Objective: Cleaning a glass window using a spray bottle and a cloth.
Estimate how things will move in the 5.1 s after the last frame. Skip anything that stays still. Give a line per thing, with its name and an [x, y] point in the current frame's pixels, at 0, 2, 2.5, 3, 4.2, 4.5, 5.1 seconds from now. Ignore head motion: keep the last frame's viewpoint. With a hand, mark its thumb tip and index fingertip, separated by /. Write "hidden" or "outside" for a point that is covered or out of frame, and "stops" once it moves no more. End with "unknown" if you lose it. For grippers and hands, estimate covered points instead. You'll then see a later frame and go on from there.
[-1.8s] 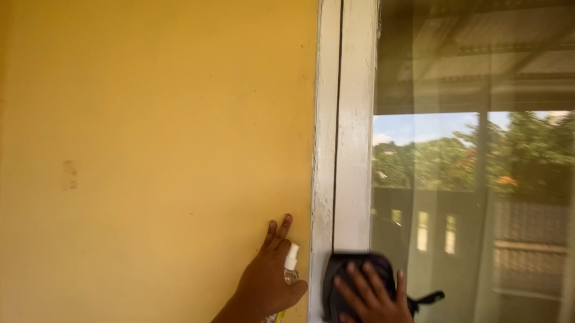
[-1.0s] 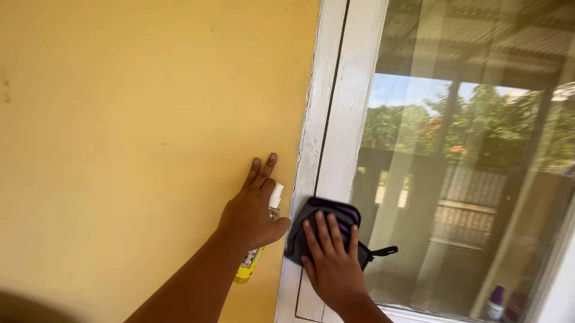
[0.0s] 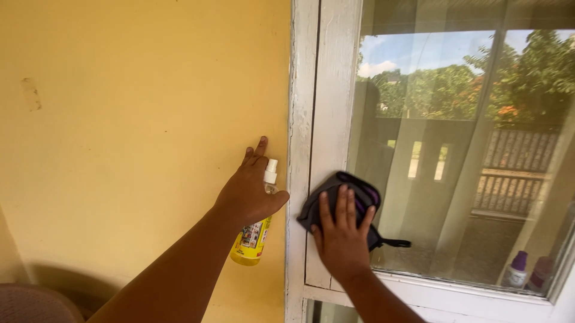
yellow spray bottle: [258, 217] [344, 300] [425, 308] [462, 299] [295, 271] [291, 273] [296, 273]
dark gray and purple cloth: [341, 212] outside outside outside [454, 298] [389, 285] [431, 279]
left hand: [283, 194]/[268, 160] [352, 299]/[354, 255] [427, 311]/[437, 267] [479, 293]/[475, 244] [319, 265]/[315, 234] [311, 263]/[313, 236] [317, 261]/[313, 232]
right hand: [315, 228]/[326, 195] outside unknown

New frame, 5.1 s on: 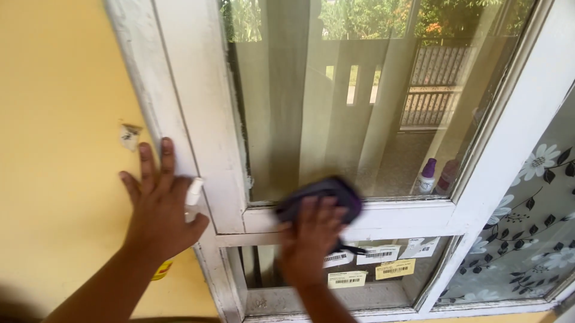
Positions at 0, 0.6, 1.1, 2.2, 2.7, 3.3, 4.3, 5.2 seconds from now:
yellow spray bottle: [175, 235] [167, 243] [172, 242] [167, 238] [164, 243] [169, 239] [166, 237] [165, 231]
dark gray and purple cloth: [319, 208] [453, 211] [331, 218] [409, 213] [347, 216] [386, 202] [404, 156] [286, 198]
left hand: [201, 217]/[193, 186] [194, 223]/[179, 191] [197, 225]/[185, 191] [194, 219]/[186, 189] [188, 223]/[180, 190] [194, 221]/[185, 189] [191, 219]/[185, 186] [190, 215]/[181, 186]
right hand: [288, 225]/[314, 200] [413, 215]/[445, 199] [312, 239]/[322, 213] [382, 214]/[411, 200] [325, 238]/[331, 212] [352, 207]/[379, 187] [368, 153]/[404, 135] [263, 223]/[265, 194]

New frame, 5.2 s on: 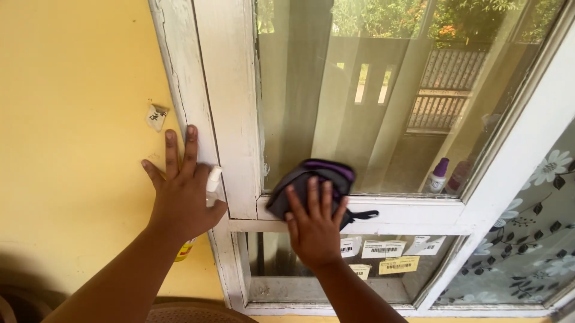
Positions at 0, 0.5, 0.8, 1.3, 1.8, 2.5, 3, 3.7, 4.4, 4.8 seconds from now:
yellow spray bottle: [197, 217] [198, 218] [196, 220] [189, 216] [186, 225] [194, 259] [272, 193] outside outside outside
dark gray and purple cloth: [312, 192] [409, 201] [277, 199] [467, 223] [358, 198] [441, 135] [464, 110] outside outside outside
left hand: [220, 204]/[212, 174] [221, 203]/[214, 175] [219, 205]/[211, 175] [217, 199]/[202, 168] [212, 202]/[193, 165] [225, 210]/[174, 180] [273, 141]/[254, 77] outside unknown
right hand: [288, 215]/[291, 187] [381, 201]/[407, 186] [251, 226]/[256, 195] [431, 211]/[461, 205] [333, 221]/[341, 195] [409, 150]/[434, 121] [437, 110]/[473, 86] outside outside outside

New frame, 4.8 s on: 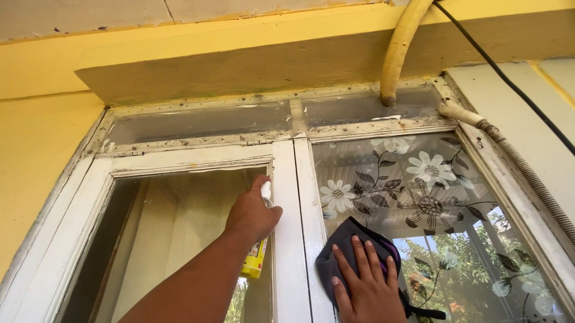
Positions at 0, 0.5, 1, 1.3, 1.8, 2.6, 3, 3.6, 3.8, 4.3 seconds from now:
yellow spray bottle: [258, 235] [258, 229] [256, 241] [253, 244] [228, 274] [228, 271] [225, 270] [226, 275] [226, 273] [231, 274]
dark gray and purple cloth: [359, 264] [358, 267] [355, 268] [353, 266] [332, 221] [302, 186] [291, 183] [298, 184] [295, 167] [294, 177]
left hand: [277, 211]/[266, 179] [277, 206]/[265, 170] [275, 215]/[269, 188] [273, 223]/[256, 186] [248, 246]/[243, 241] [248, 246]/[245, 229] [246, 245]/[245, 232] [245, 249]/[239, 227] [246, 248]/[244, 233] [247, 255]/[244, 237]
right hand: [337, 279]/[338, 247] [337, 281]/[338, 251] [333, 282]/[334, 250] [331, 283]/[333, 250] [314, 228]/[317, 200] [284, 189]/[296, 160] [280, 192]/[286, 169] [286, 191]/[293, 166] [278, 173]/[290, 152] [276, 182]/[288, 160]

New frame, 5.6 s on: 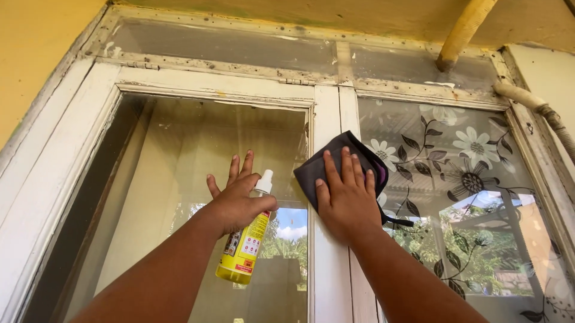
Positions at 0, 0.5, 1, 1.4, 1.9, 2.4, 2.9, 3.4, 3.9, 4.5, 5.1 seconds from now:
yellow spray bottle: [247, 233] [249, 232] [215, 247] [216, 249] [213, 252] [215, 256] [206, 256] [199, 256] [200, 256] [205, 253] [206, 254]
dark gray and purple cloth: [341, 174] [342, 191] [344, 179] [342, 181] [342, 221] [345, 192] [337, 178] [332, 221] [327, 241] [329, 208] [329, 242]
left hand: [274, 213]/[261, 186] [277, 213]/[265, 189] [240, 219]/[235, 205] [240, 225]/[230, 195] [238, 229]/[227, 194] [239, 228]/[227, 192] [235, 228]/[220, 196] [229, 229]/[220, 197] [235, 229]/[217, 196] [238, 230]/[220, 203] [239, 235]/[215, 199]
right hand: [319, 184]/[326, 153] [316, 201]/[331, 166] [310, 174]/[349, 145] [307, 174]/[367, 153] [303, 209]/[377, 196] [306, 174]/[376, 167] [300, 168]/[367, 156] [294, 224]/[345, 189] [286, 240]/[339, 207] [289, 205]/[340, 177] [289, 244]/[344, 209]

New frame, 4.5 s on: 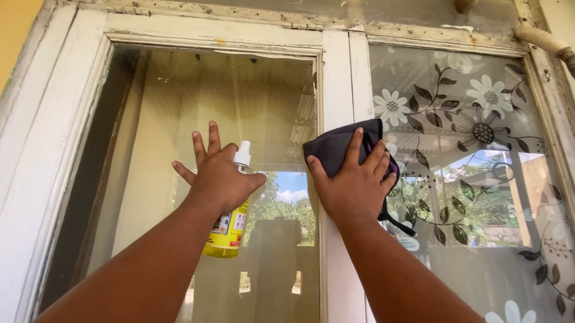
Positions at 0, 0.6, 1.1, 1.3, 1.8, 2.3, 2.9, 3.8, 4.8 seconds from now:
dark gray and purple cloth: [350, 161] [352, 194] [353, 148] [353, 144] [348, 167] [348, 180] [349, 138] [348, 192] [347, 188]
left hand: [261, 184]/[240, 157] [263, 188]/[235, 153] [265, 193]/[241, 152] [266, 192]/[242, 154] [263, 188]/[234, 151] [260, 193]/[235, 157] [261, 195]/[235, 158] [256, 194]/[233, 157] [255, 196]/[231, 157]
right hand: [311, 159]/[363, 130] [313, 195]/[366, 162] [313, 147]/[365, 115] [314, 142]/[365, 113] [310, 174]/[362, 138] [310, 187]/[363, 151] [312, 142]/[361, 108] [309, 199]/[362, 161] [309, 197]/[361, 157]

